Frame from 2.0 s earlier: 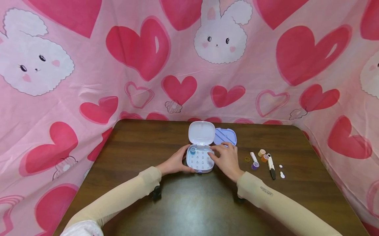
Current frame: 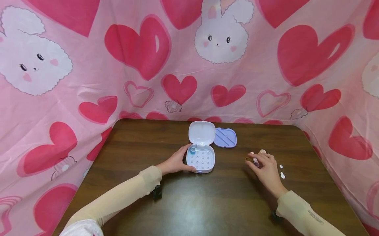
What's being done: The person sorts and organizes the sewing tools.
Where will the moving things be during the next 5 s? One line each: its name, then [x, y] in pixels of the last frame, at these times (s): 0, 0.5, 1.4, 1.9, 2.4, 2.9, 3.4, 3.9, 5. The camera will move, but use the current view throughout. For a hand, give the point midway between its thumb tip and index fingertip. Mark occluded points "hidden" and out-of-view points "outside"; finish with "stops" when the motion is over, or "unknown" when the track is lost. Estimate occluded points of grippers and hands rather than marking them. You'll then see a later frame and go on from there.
purple thread spool: [255, 167] [255, 167] [255, 166] [255, 166] [254, 166] [256, 166] [255, 166] [251, 163] [229, 154]
right hand: [249, 161] [258, 165] [259, 168] [257, 168] [257, 167] [259, 168] [258, 168] [254, 165] [231, 155]

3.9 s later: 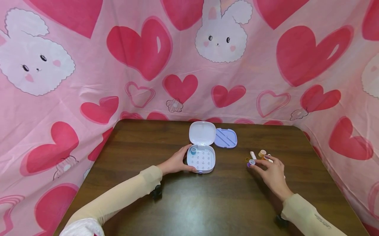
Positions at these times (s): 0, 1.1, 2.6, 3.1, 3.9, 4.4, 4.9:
purple thread spool: [251, 163] [230, 155] [205, 151] [201, 150] stops
right hand: [254, 166] [231, 156] [206, 152] [202, 152] [198, 153] stops

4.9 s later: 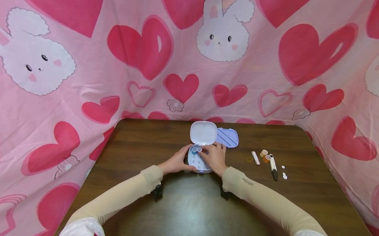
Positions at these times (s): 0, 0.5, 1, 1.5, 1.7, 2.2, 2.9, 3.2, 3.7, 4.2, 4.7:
right hand: [199, 152] [199, 152] [199, 152] [202, 152] [205, 152] [215, 151] [232, 154] [240, 156] [253, 158] [265, 161] [273, 161]

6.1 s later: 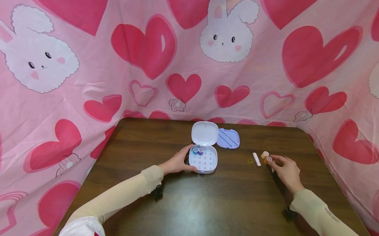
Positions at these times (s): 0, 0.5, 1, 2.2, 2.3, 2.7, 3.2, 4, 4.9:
orange thread spool: [268, 161] [269, 160] [270, 160] [261, 157] [259, 156] [250, 154] [239, 151] [225, 149] [212, 150]
right hand: [272, 160] [273, 160] [274, 160] [264, 157] [262, 156] [253, 153] [242, 150] [226, 149] [213, 150]

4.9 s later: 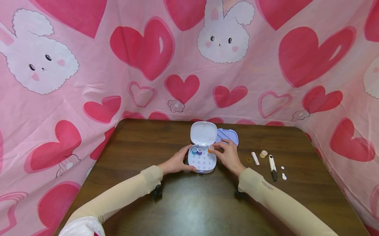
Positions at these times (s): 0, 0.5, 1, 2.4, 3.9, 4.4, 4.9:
right hand: [212, 150] [207, 151] [205, 152] [210, 151] [243, 152] [253, 153] [262, 154]

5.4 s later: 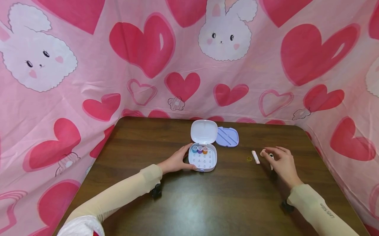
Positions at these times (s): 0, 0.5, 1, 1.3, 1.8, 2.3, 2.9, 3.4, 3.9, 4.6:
beige thread spool: [263, 153] [263, 153] [263, 153] [264, 152] [263, 152] [264, 151] [265, 150] [264, 149] [261, 149] [252, 150]
right hand: [266, 153] [270, 153] [270, 153] [268, 152] [267, 152] [267, 152] [269, 151] [268, 151] [265, 152] [256, 151]

